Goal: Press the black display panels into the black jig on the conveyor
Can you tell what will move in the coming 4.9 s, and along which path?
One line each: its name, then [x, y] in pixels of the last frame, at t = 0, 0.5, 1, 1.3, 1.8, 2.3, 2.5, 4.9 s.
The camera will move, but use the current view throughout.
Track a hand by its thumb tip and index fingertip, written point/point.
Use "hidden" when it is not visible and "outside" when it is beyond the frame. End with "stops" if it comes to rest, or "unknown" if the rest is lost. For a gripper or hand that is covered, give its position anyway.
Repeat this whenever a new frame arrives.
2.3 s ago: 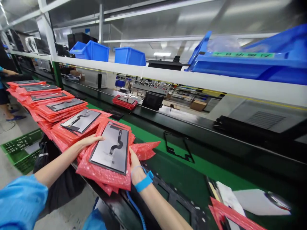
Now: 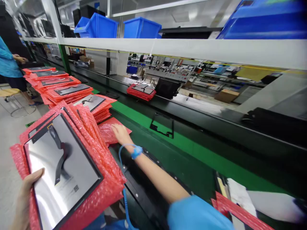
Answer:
stack of panels in red bubble sleeves: [65, 169] [127, 147] [107, 135] [107, 133] [104, 129] stops
small stack of panels in red bubble sleeves: [141, 91] [141, 91] [141, 91] [141, 91] [141, 91] [141, 91] [141, 91] [185, 102]
left hand: [45, 170]/[47, 159] [113, 151]/[107, 142] [120, 138]/[115, 135] [121, 135]/[121, 134] [124, 135]/[126, 134] [159, 119]/[158, 119] [159, 123]/[159, 123] [157, 101]/[156, 104]
right hand: [111, 128]/[109, 127] [163, 152]/[150, 142] unknown

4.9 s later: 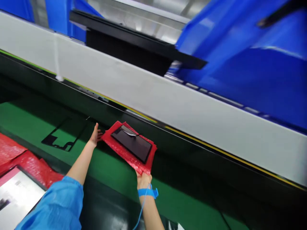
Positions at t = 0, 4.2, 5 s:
small stack of panels in red bubble sleeves: [130, 146] hidden outside
thin black plastic frame: [65, 134] hidden outside

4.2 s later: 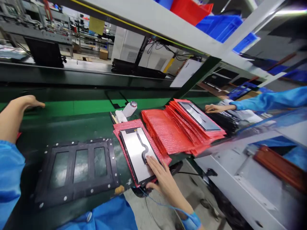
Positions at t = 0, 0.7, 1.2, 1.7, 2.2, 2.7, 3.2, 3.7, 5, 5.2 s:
black display panel with silver back: [139, 153] hidden hidden [87, 169] [85, 167] [85, 168] [83, 169] [86, 168] [80, 166] [80, 167]
thin black plastic frame: hidden [84, 166] [65, 170] hidden hidden hidden hidden hidden hidden hidden

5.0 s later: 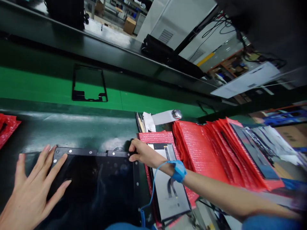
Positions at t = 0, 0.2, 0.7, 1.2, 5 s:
black display panel with silver back: [91, 190] [91, 191] [90, 186] [93, 189] outside
black display panel with silver back: [168, 182] [168, 182] [168, 182] [168, 182] [143, 214]
thin black plastic frame: [90, 84] [90, 84] [90, 84] [90, 84] [67, 227]
left hand: [65, 180]/[66, 155] [68, 180]/[68, 153] [41, 219]/[55, 187] [51, 220]/[53, 189] outside
right hand: [131, 158]/[132, 151] [129, 156]/[132, 151] [133, 216]/[137, 171] [134, 207]/[138, 177] [182, 224]/[183, 186]

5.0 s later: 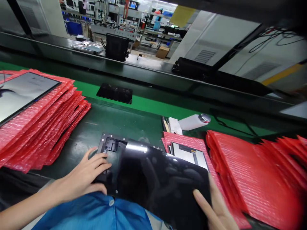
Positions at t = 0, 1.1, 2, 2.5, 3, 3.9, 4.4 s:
black display panel with silver back: [163, 185] [138, 170] [137, 169] [121, 169] [119, 176] [115, 168] [120, 167]
left hand: [107, 190]/[112, 166] [104, 167]/[110, 149] [100, 171]/[108, 150] [103, 154]/[108, 138] unknown
right hand: [200, 195]/[208, 176] [156, 160]/[165, 148] [153, 162]/[162, 153] [156, 149]/[157, 146] [154, 152]/[157, 145] [155, 197]/[161, 162] [157, 168]/[157, 153]

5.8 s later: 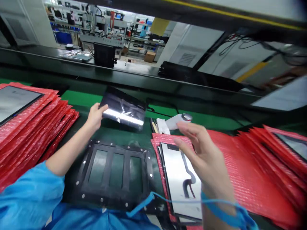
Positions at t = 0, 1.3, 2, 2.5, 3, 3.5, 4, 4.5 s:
black display panel with silver back: [124, 109] [93, 93] stops
black display panel with silver back: [181, 182] outside [168, 197] [126, 181] [121, 172] [119, 171] stops
thin black plastic frame: [162, 107] [135, 124] [119, 170] [103, 146] hidden hidden hidden hidden
left hand: [109, 104]/[108, 105] [132, 128]/[126, 119] [93, 186]/[98, 176] [92, 176]/[97, 157] [91, 171]/[96, 153] [91, 168]/[96, 152] [88, 170]/[96, 155] [86, 179]/[96, 156]
right hand: [174, 138]/[176, 126] outside/[250, 222] unknown

